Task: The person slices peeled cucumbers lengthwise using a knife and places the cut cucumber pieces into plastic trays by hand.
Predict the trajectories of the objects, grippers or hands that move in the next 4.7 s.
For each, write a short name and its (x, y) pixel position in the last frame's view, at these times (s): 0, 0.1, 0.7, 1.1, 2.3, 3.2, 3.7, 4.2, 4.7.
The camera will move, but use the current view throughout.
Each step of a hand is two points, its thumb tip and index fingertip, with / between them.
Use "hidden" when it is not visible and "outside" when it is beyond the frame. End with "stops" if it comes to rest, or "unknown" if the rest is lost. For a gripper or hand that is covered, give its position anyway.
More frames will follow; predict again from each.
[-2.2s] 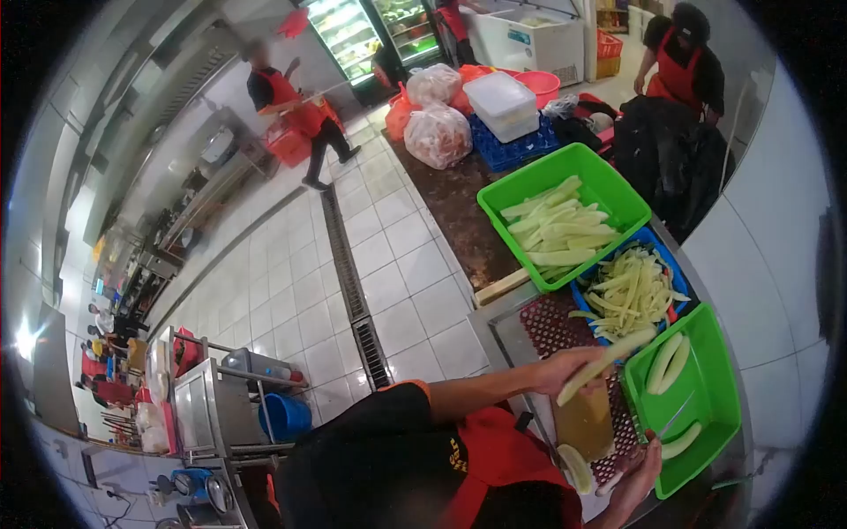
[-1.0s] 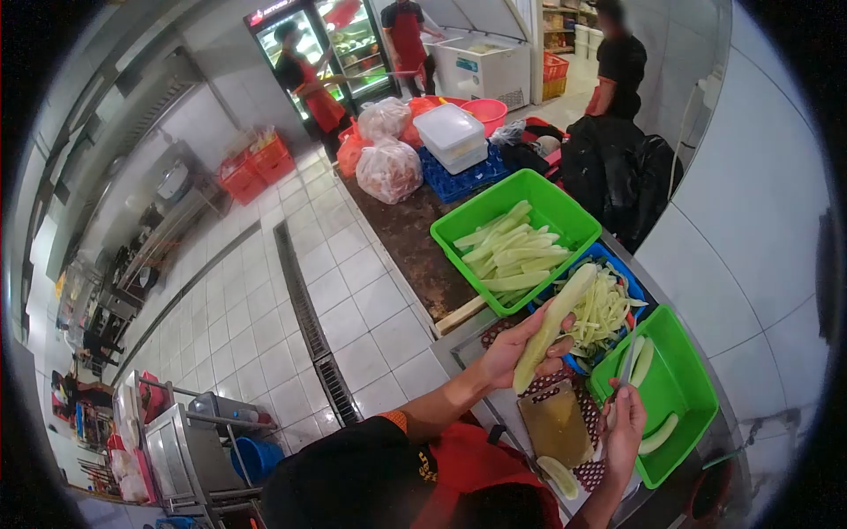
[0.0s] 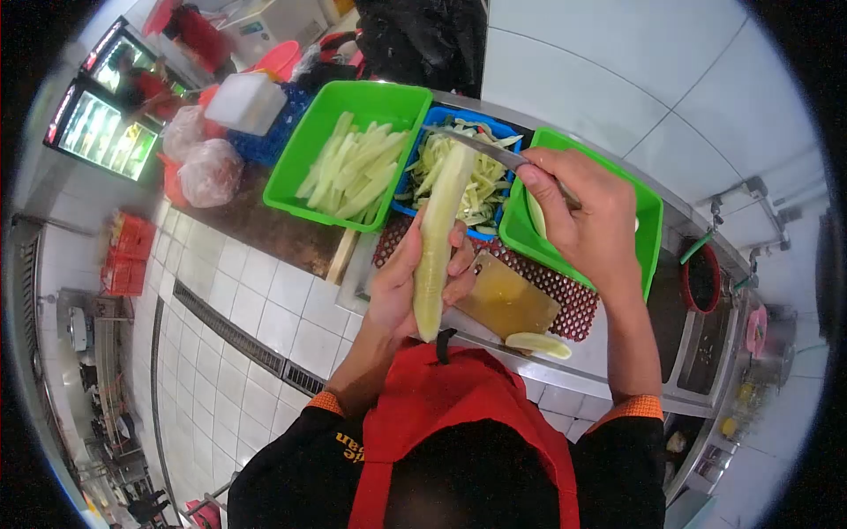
white-handled knife: (510, 160) (502, 164) (521, 141) (459, 181) (482, 168) (473, 203) (452, 283) (439, 339) (433, 388)
peeled cucumber quarter: (438, 238) (436, 242) (437, 236) (413, 221) (435, 254) (438, 251) (437, 315) (430, 338) (430, 331)
left hand: (408, 226)/(447, 199) (407, 227)/(448, 194) (408, 224)/(447, 192) (394, 215)/(406, 175) (416, 235)/(451, 201) (415, 225)/(450, 206) (402, 288)/(451, 283) (398, 305)/(441, 293) (408, 294)/(455, 280)
right hand: (534, 170)/(536, 158) (528, 174)/(530, 162) (545, 166)/(543, 150) (486, 211)/(472, 166) (509, 172)/(507, 159) (490, 206)/(488, 196) (469, 287)/(470, 278) (454, 339)/(453, 334) (448, 386)/(448, 378)

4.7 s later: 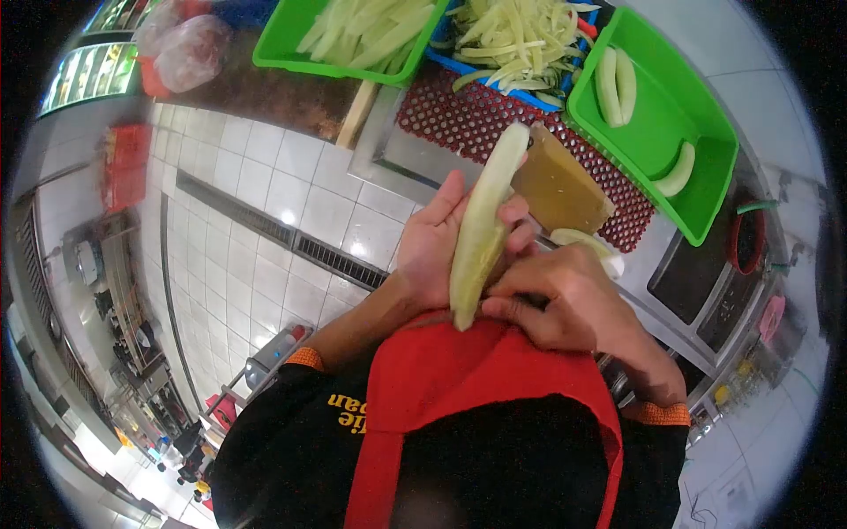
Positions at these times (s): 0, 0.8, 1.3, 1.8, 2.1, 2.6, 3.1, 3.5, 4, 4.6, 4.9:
white-handled knife: (479, 311) (567, 10) (693, 163) (677, 313) (666, 330) (719, 231) (657, 139) (649, 121) (651, 106) (650, 67) (652, 38)
peeled cucumber quarter: (482, 227) outside outside hidden hidden hidden hidden hidden hidden hidden hidden
long-cut peeled cucumber piece: (582, 243) (582, 243) (582, 243) (604, 255) (607, 255) (710, 60) hidden hidden hidden (739, 78) (692, 36)
left hand: (454, 171)/(524, 160) outside outside (584, 256)/(596, 238) (611, 271)/(615, 246) outside/(731, 42) unknown
right hand: (499, 311)/(500, 299) (578, 16)/(571, 31) (704, 142)/(686, 138) (686, 310)/(684, 293) (661, 337)/(676, 325) (706, 254)/(705, 238) (633, 158)/(650, 154) (616, 109)/(644, 104) (578, 133)/(634, 90) (602, 103)/(635, 54) (669, 74)/(693, 54)

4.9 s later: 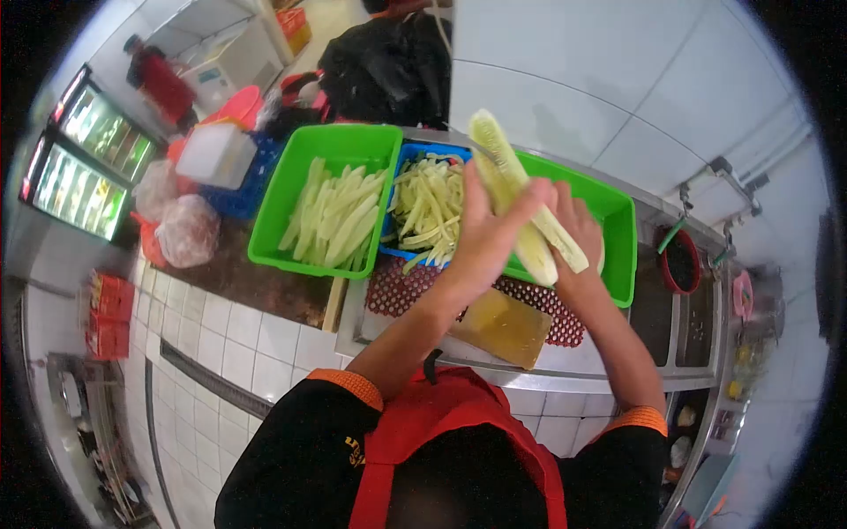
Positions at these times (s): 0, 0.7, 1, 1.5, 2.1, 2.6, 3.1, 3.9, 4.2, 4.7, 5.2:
white-handled knife: (513, 198) (517, 152) (581, 182) (570, 261) (529, 317) (445, 229) (424, 236) (420, 283) (430, 289) (466, 292) (499, 191)
long-cut peeled cucumber piece: (521, 198) (523, 220) (538, 227) (485, 265) (447, 247) (424, 208) (409, 204) (371, 194) (376, 200) (365, 173) (427, 157)
peeled cucumber quarter: hidden hidden hidden (568, 301) (538, 331) stops
left hand: (533, 178)/(502, 159) (541, 227)/(527, 201) (552, 240)/(535, 210) (472, 242)/(496, 246) (420, 235)/(451, 214) (397, 224)/(393, 181) (395, 222)/(368, 174) (316, 177)/(329, 138) (320, 166)/(347, 137) (326, 153)/(358, 127) (376, 139)/(423, 103)
right hand: (531, 215)/(541, 192) (536, 205)/(543, 198) (568, 192)/(575, 196) (558, 275)/(560, 268) (533, 330)/(530, 334) (469, 291)/(461, 224) (450, 322)/(444, 241) (446, 341)/(434, 286) (458, 342)/(444, 289) (477, 345)/(474, 289) (511, 227)/(512, 178)

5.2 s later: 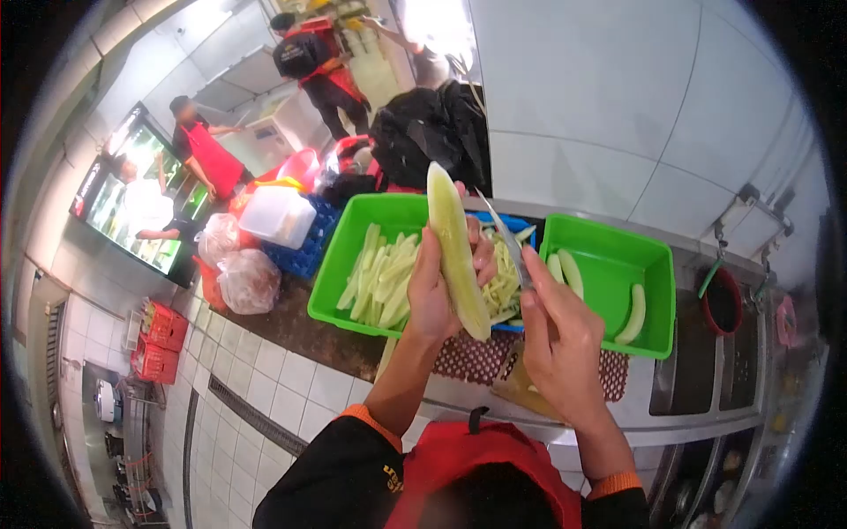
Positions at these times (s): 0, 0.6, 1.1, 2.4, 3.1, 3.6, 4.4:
white-handled knife: (521, 268) (488, 255) (469, 293) (516, 290) (629, 412) (637, 417) (608, 291)
long-cut peeled cucumber piece: (454, 251) (449, 259) (427, 251) (466, 265) hidden hidden hidden
peeled cucumber quarter: (564, 387) (564, 387) (564, 387) (564, 387) (583, 394) (604, 367) (595, 327)
left hand: (419, 228)/(457, 191) (417, 238)/(440, 198) (395, 224)/(425, 187) (457, 237)/(475, 249) (556, 404)/(571, 392) (585, 370)/(590, 372) (553, 338)/(568, 310)
right hand: (533, 299)/(531, 256) (512, 296)/(503, 249) (505, 341)/(486, 292) (501, 284)/(518, 257) (636, 394)/(645, 385) (643, 408)/(651, 397) (622, 298)/(623, 285)

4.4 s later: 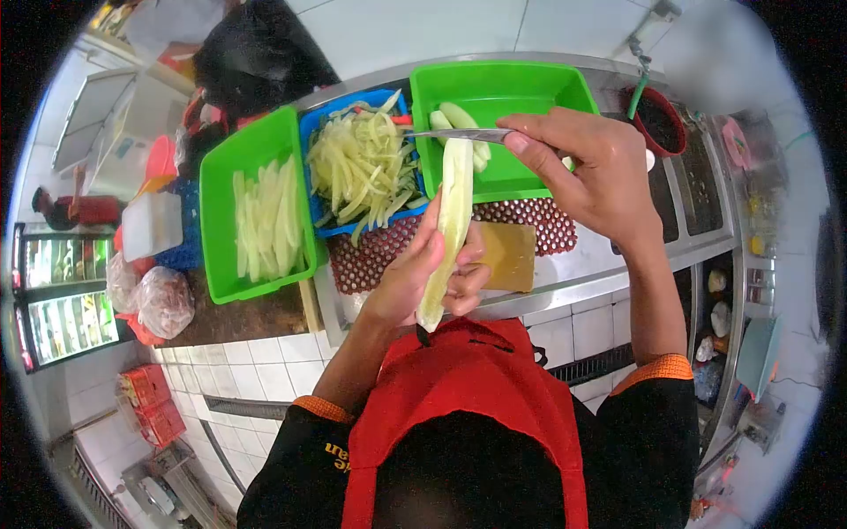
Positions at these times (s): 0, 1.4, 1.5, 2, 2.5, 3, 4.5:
white-handled knife: (496, 136) (442, 317) (440, 310) (434, 335) (427, 344) (402, 296) (341, 193)
peeled cucumber quarter: (451, 231) (425, 318) (421, 318) (405, 323) (402, 318) (378, 276) (253, 158)
left hand: (438, 228)/(453, 178) (393, 275)/(435, 249) (392, 275)/(439, 251) (387, 281)/(419, 288) (385, 276)/(411, 282) (352, 230)/(379, 234) (215, 148)/(223, 133)
right hand: (521, 140)/(518, 120) (460, 315)/(456, 306) (457, 317)/(454, 309) (451, 344)/(449, 336) (439, 342)/(438, 332) (409, 294)/(408, 286) (366, 216)/(350, 185)

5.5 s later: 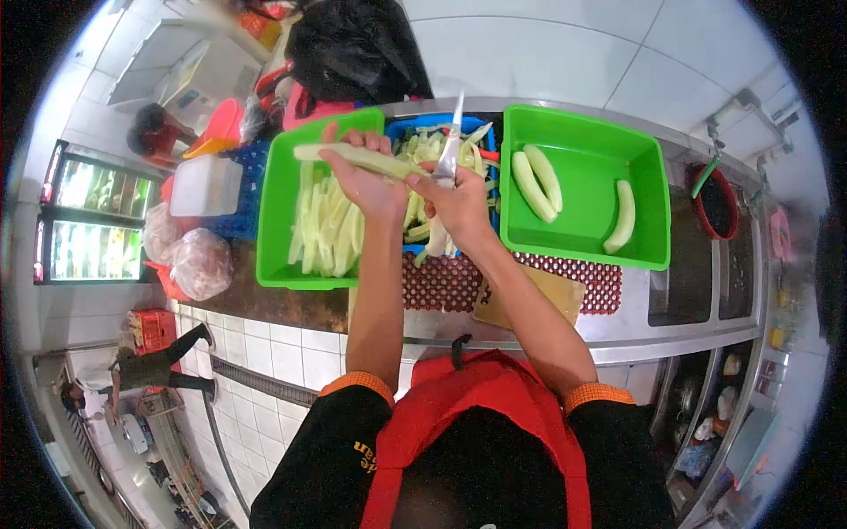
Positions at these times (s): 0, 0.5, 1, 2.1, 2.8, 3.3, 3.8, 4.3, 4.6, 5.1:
white-handled knife: (447, 169) (448, 184) (447, 160) (442, 40) (386, 184) (572, 371) (622, 430) (658, 412) (671, 402) (672, 375)
peeled cucumber quarter: (360, 159) (364, 169) (359, 158) (419, 109) (344, 217) hidden hidden hidden hidden hidden
whole peeled cucumber: (531, 186) (531, 186) (531, 186) (531, 186) (531, 186) (531, 186) (531, 186) (545, 177) (571, 162) (590, 185)
left hand: (318, 150)/(334, 124) (319, 156)/(334, 132) (315, 141)/(343, 119) (449, 173)/(445, 169) (337, 380)/(335, 387) (395, 429)/(394, 425) (544, 188)/(537, 190) (552, 188)/(532, 148) (585, 175)/(565, 149) (608, 195)/(584, 169)
right hand: (408, 179)/(416, 174) (432, 189)/(446, 198) (438, 177)/(436, 168) (401, 55)/(433, 64) (364, 175)/(364, 184) (623, 473)/(621, 471) (622, 427)/(619, 428) (663, 405)/(663, 401) (672, 398)/(673, 394) (674, 370)/(674, 362)

